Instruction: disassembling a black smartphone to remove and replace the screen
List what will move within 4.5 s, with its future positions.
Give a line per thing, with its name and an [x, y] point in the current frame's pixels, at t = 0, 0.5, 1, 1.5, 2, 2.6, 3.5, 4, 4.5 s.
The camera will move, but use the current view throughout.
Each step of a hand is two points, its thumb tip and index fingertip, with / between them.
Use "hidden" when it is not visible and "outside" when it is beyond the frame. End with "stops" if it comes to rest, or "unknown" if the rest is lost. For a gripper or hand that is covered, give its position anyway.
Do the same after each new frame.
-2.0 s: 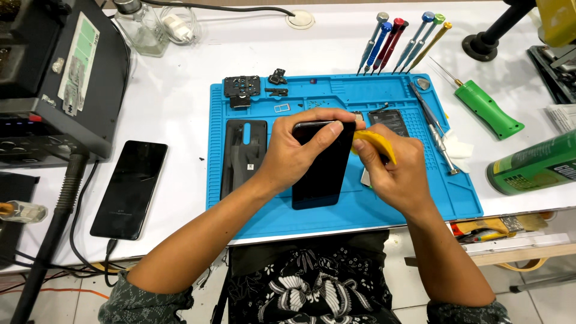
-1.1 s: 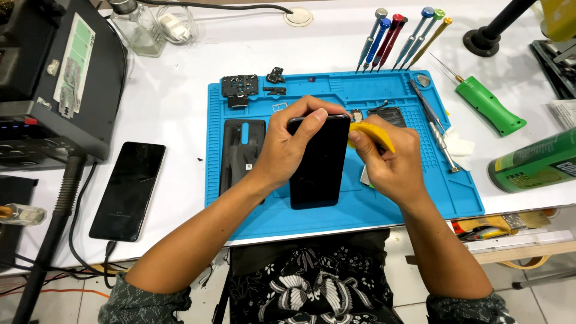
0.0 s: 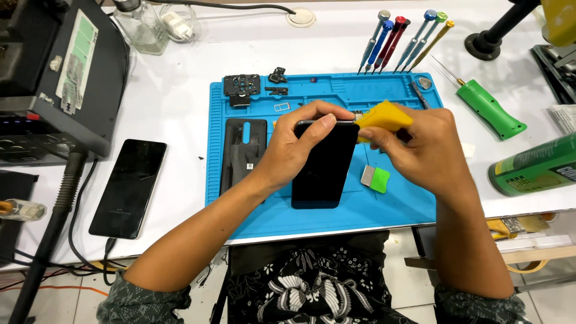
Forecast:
yellow plastic pry card: [383, 119] [376, 120] [373, 122] [372, 125] [364, 117] [356, 115] [342, 113] [340, 110] [331, 115]
left hand: [331, 115]/[355, 113] [303, 105]/[357, 132] [309, 109]/[357, 137] [313, 115]/[357, 140] [312, 112]/[355, 137] [311, 111]/[351, 136] [312, 114]/[356, 136] [307, 108]/[356, 134] [311, 112]/[355, 136]
right hand: [362, 124]/[366, 132] [361, 126]/[366, 134] [359, 125]/[364, 134] [358, 126]/[350, 127] [353, 125]/[351, 126] [344, 124]/[349, 130] [338, 122]/[344, 130] [336, 120]/[338, 121] [330, 120]/[338, 127]

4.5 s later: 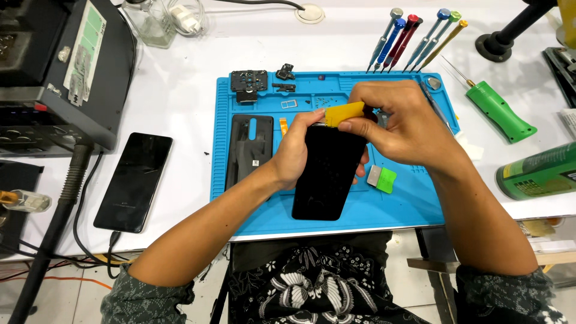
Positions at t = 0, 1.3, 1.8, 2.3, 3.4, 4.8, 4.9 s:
black smartphone under repair: [327, 172] [336, 157] [342, 164] [339, 172] [337, 180] [325, 185] [325, 185]
yellow plastic pry card: [344, 114] [369, 92] [395, 108] [391, 125] [410, 148] [383, 166] [381, 165]
left hand: [324, 110]/[367, 136] [326, 109]/[376, 144] [348, 123]/[375, 166] [352, 134]/[374, 170] [366, 154]/[374, 180] [363, 161]/[342, 200] [363, 161]/[343, 200]
right hand: [343, 119]/[351, 126] [363, 105]/[364, 105] [377, 115]/[382, 115] [385, 125]/[380, 127] [424, 146]/[395, 152] [396, 154]/[378, 166] [394, 155]/[375, 166]

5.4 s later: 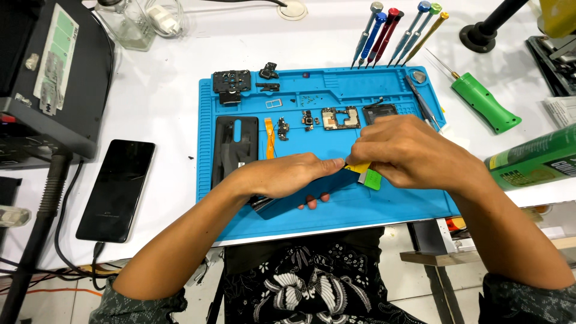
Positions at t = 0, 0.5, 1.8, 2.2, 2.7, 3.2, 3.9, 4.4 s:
black smartphone under repair: [308, 187] [307, 187] [315, 142] stops
yellow plastic pry card: [359, 167] [358, 167] [373, 158] [367, 159] [364, 155] [360, 149] [372, 144] [370, 156]
left hand: [344, 161]/[346, 187] [345, 157]/[345, 189] [311, 86]/[309, 113] [302, 85]/[297, 119] stops
right hand: [375, 150]/[357, 165] [355, 163]/[343, 164] [358, 157]/[357, 160] [356, 158]/[354, 160] [353, 157]/[352, 159] [351, 149]/[351, 153] [361, 138]/[357, 146] [356, 151]/[355, 153]

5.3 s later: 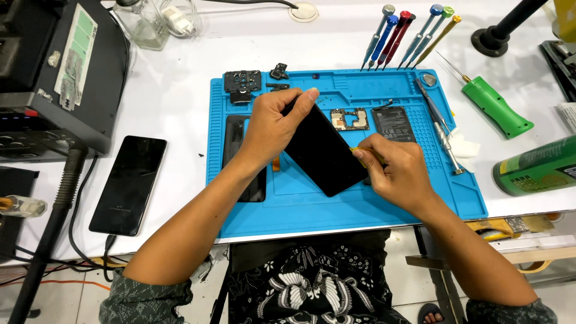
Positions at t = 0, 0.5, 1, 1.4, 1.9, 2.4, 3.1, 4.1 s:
yellow plastic pry card: [358, 154] [353, 146] [347, 136] [347, 133] [356, 143] [364, 150] [358, 142] [346, 128]
left hand: [313, 91]/[304, 122] [317, 95]/[305, 127] [321, 99]/[308, 131] [324, 99]/[309, 133] [324, 97]/[314, 131] [322, 97]/[315, 129] [322, 100]/[314, 135] [311, 94]/[296, 139]
right hand: [357, 147]/[356, 157] [350, 140]/[351, 151] [343, 130]/[344, 141] [343, 125]/[342, 136] [355, 133]/[354, 145] [365, 145]/[364, 156] [349, 133]/[351, 140] [340, 123]/[343, 135]

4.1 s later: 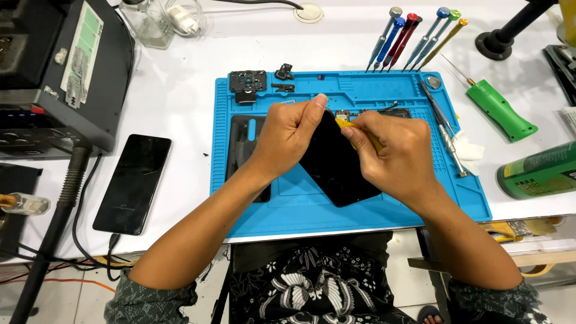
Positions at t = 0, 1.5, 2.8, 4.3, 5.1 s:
black smartphone under repair: [333, 157] [334, 158] [336, 153] [352, 163] [346, 160]
yellow plastic pry card: [355, 130] [345, 120] [387, 163] [406, 141] [376, 84]
left hand: [321, 95]/[304, 140] [320, 97]/[304, 141] [317, 91]/[304, 136] [343, 184]/[358, 137] [346, 191]/[352, 134]
right hand: [349, 124]/[351, 136] [342, 115]/[344, 128] [373, 161]/[375, 166] [386, 139]/[383, 147] [374, 75]/[378, 66]

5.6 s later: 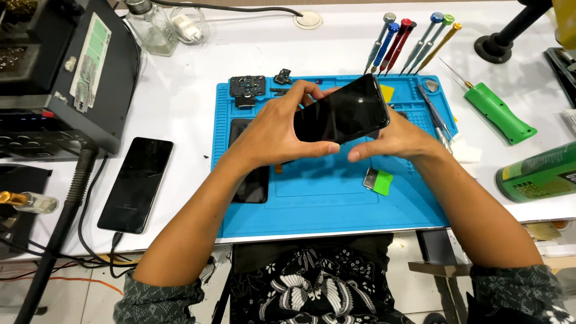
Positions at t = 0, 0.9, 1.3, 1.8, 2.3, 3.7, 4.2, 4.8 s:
black smartphone under repair: [337, 113] [322, 123] [323, 119] [322, 118] [323, 117] [326, 123] [324, 123] [325, 119]
left hand: [335, 153]/[322, 100] [317, 159]/[304, 111] [319, 156]/[306, 108] [321, 152]/[310, 103] [322, 150]/[310, 103] [313, 158]/[319, 98] [311, 159]/[320, 100] [313, 156]/[324, 94]
right hand: [345, 158]/[329, 106] [337, 153]/[334, 93] [338, 146]/[339, 89] [340, 140]/[340, 88] [340, 140]/[340, 88] [334, 153]/[354, 90] [333, 153]/[353, 92] [369, 96]/[342, 109]

